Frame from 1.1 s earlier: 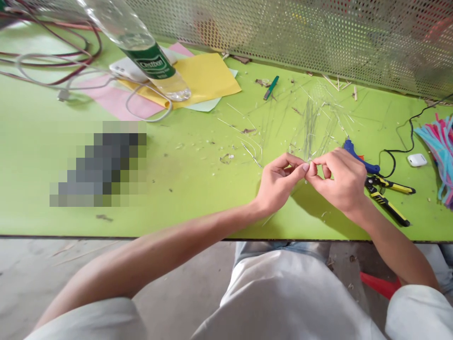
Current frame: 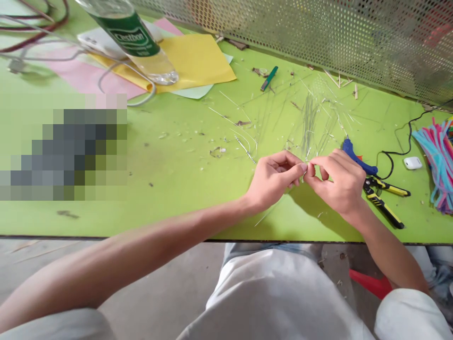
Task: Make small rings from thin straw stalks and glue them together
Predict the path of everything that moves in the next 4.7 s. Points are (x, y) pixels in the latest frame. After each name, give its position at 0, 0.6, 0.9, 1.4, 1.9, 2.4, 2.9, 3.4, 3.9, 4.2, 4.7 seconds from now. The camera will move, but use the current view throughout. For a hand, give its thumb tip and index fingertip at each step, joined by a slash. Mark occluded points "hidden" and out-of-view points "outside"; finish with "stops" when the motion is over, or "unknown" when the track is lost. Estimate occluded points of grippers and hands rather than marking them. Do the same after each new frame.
thin straw stalk with looped end: (305, 172) (303, 164) (305, 161) (311, 165) (300, 157) (309, 168) (310, 161) stops
left hand: (313, 167)/(301, 172) (309, 152)/(303, 159) (311, 148)/(303, 153) (318, 164)/(307, 167) (303, 150)/(298, 152) (315, 168)/(309, 162) (316, 161)/(305, 162) (312, 159)/(305, 159) (311, 161)/(304, 160) stops
right hand: (311, 160)/(310, 172) (336, 149)/(334, 145) (337, 146)/(337, 151) (324, 151)/(320, 149) (363, 137)/(360, 132) (337, 140)/(335, 141) (313, 150)/(312, 142) (302, 162)/(303, 157) (304, 162)/(306, 160) (305, 162)/(306, 157) (306, 161)/(308, 161)

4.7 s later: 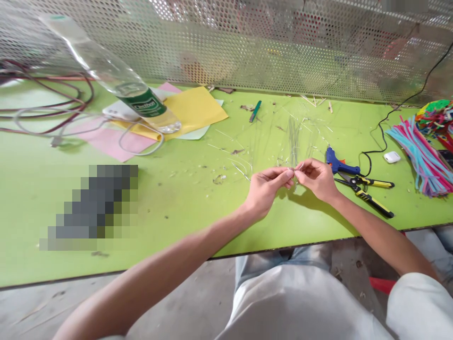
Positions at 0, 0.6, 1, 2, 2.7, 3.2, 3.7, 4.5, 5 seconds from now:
thin straw stalk with looped end: (294, 172) (294, 174) (292, 172) (299, 177) (297, 176) (299, 179) (291, 176) (299, 180) (301, 180)
left hand: (297, 173)/(294, 174) (296, 172)/(292, 174) (291, 169)/(286, 169) (293, 181)/(294, 182) (299, 177)/(292, 179) (297, 177)/(292, 178) (298, 177)/(290, 179) (305, 182)/(298, 185) (305, 184)/(299, 186)
right hand: (292, 173)/(295, 172) (292, 171)/(298, 171) (291, 170)/(297, 171) (310, 171)/(309, 175) (301, 180)/(292, 171) (311, 166)/(310, 167) (347, 134)/(351, 118) (297, 187)/(296, 179) (299, 186)/(298, 178)

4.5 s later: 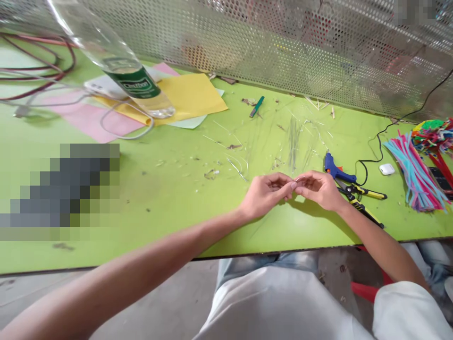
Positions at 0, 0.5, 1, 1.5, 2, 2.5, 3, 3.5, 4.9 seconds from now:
thin straw stalk with looped end: (296, 184) (298, 184) (297, 182) (297, 182) (298, 184) (299, 182) (301, 186) (300, 187) (307, 194)
left hand: (302, 187)/(294, 189) (302, 189)/(295, 190) (300, 185)/(294, 187) (300, 185)/(293, 188) (300, 188)/(294, 191) (299, 183)/(291, 186) (306, 190)/(296, 190) (305, 193)/(295, 192) (308, 210)/(302, 203)
right hand: (293, 191)/(292, 182) (296, 190)/(295, 182) (294, 189)/(296, 180) (294, 190)/(291, 178) (294, 190)/(292, 183) (308, 179)/(304, 162) (296, 194)/(295, 188) (297, 189)/(297, 188) (303, 203)/(306, 201)

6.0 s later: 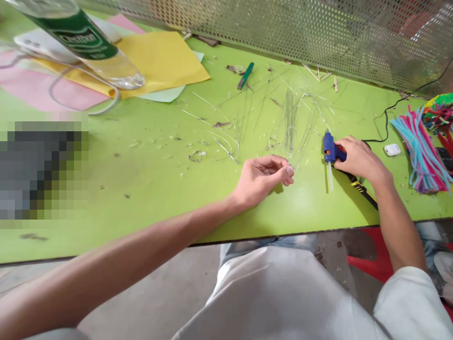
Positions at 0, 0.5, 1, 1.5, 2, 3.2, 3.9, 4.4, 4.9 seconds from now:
thin straw stalk with looped end: (297, 168) (293, 163) (291, 162) (290, 162) (290, 161) (290, 160) (290, 164) (290, 169) (290, 169)
blue hot glue gun: (331, 149) (341, 160) (319, 184) (316, 185) (316, 185) (316, 185) (323, 185) (320, 186) (318, 189)
left hand: (300, 172)/(290, 174) (293, 161)/(286, 164) (292, 158)/(284, 161) (291, 159)/(284, 162) (291, 159)/(285, 162) (291, 156)/(285, 162) (292, 157)/(284, 160) (287, 168)/(288, 169) (286, 170)/(289, 172)
right hand: (337, 160)/(333, 149) (336, 163)/(336, 159) (316, 175)/(317, 181) (312, 176)/(318, 185) (313, 176)/(316, 184) (315, 176)/(313, 181) (317, 176)/(316, 179) (314, 182)/(315, 182) (315, 178)/(317, 186)

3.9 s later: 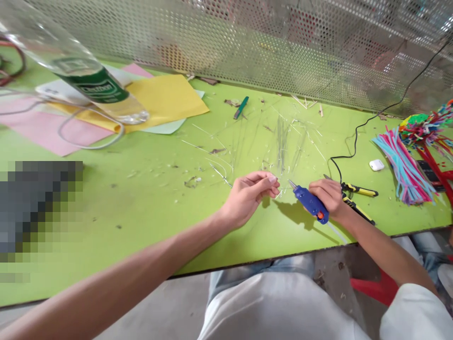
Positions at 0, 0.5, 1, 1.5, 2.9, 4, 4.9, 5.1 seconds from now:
blue hot glue gun: (311, 203) (310, 204) (309, 207) (310, 207) (313, 205) (303, 212) stops
left hand: (281, 179)/(275, 182) (277, 189)/(279, 189) (277, 190)/(280, 193) (277, 191)/(281, 193) (280, 192)/(278, 192) (272, 185)/(269, 191) (271, 186)/(263, 198) (268, 186)/(263, 198)
right hand: (307, 194)/(306, 197) (304, 200)/(306, 200) (305, 196)/(308, 204) (303, 196)/(309, 205) (301, 203)/(306, 199) (300, 199)/(309, 209) stops

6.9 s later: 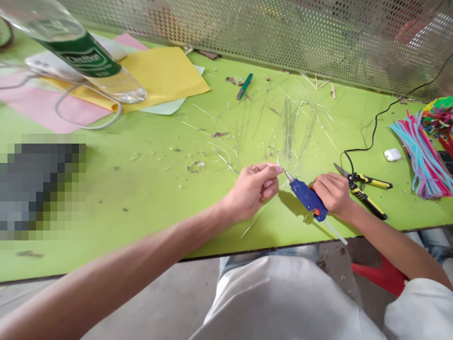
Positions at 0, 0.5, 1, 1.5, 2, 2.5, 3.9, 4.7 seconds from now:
left hand: (290, 170)/(266, 181) (284, 168)/(269, 179) (285, 168)/(268, 179) (286, 168)/(268, 183) (286, 168)/(268, 181) (286, 168)/(268, 181) (284, 159)/(275, 167) (290, 169)/(283, 172)
right hand: (307, 185)/(315, 195) (307, 182)/(318, 196) (309, 182)/(319, 197) (308, 182)/(320, 196) (311, 184)/(318, 196) (313, 183)/(317, 195) (307, 195)/(310, 189) (310, 190)/(317, 196)

